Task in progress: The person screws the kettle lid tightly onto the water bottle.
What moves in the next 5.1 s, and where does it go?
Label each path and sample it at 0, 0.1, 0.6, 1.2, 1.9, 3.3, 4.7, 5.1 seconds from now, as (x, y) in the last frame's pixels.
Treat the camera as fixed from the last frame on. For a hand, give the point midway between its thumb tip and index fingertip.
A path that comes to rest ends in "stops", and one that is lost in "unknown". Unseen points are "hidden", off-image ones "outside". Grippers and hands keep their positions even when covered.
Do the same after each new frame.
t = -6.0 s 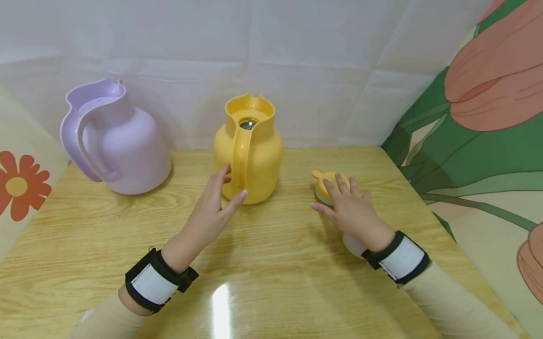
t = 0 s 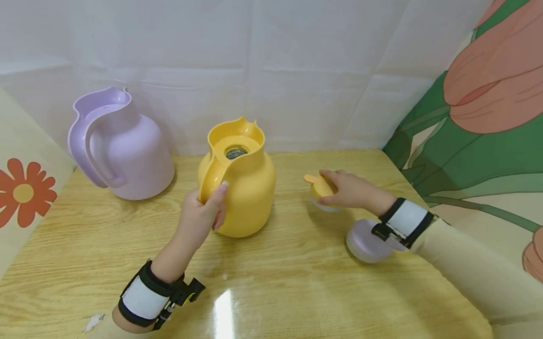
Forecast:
yellow lid with tab: (326, 191) (325, 191) (321, 193) (319, 194) (317, 191) (309, 186) (304, 179) (304, 171)
left hand: (233, 201) (232, 201) (232, 203) (231, 205) (231, 208) (230, 207) (228, 212) (229, 212)
right hand: (331, 185) (330, 185) (328, 185) (324, 186) (322, 183) (314, 179) (310, 169) (310, 160)

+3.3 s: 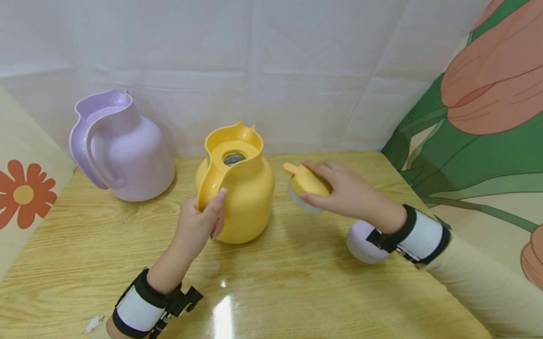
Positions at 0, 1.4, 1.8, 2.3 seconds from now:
yellow lid with tab: (309, 186) (303, 180) (303, 172) (303, 171)
right hand: (314, 180) (309, 170) (309, 161) (309, 160)

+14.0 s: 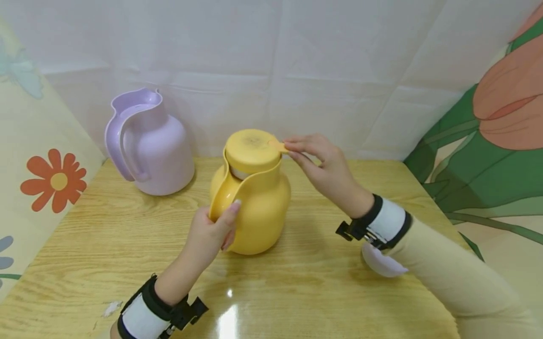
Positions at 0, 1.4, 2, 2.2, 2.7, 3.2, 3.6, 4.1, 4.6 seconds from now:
right hand: (299, 152) (294, 166) (284, 172) (279, 172) (275, 175) (269, 175) (259, 174) (256, 175) (244, 174)

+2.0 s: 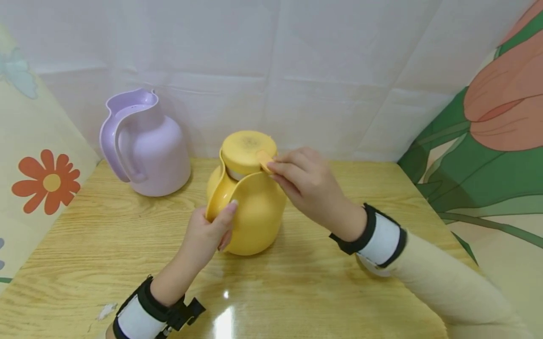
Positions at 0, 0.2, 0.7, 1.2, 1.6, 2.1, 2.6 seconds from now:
right hand: (280, 172) (275, 172) (271, 175) (265, 175) (255, 174) (252, 175) (241, 174)

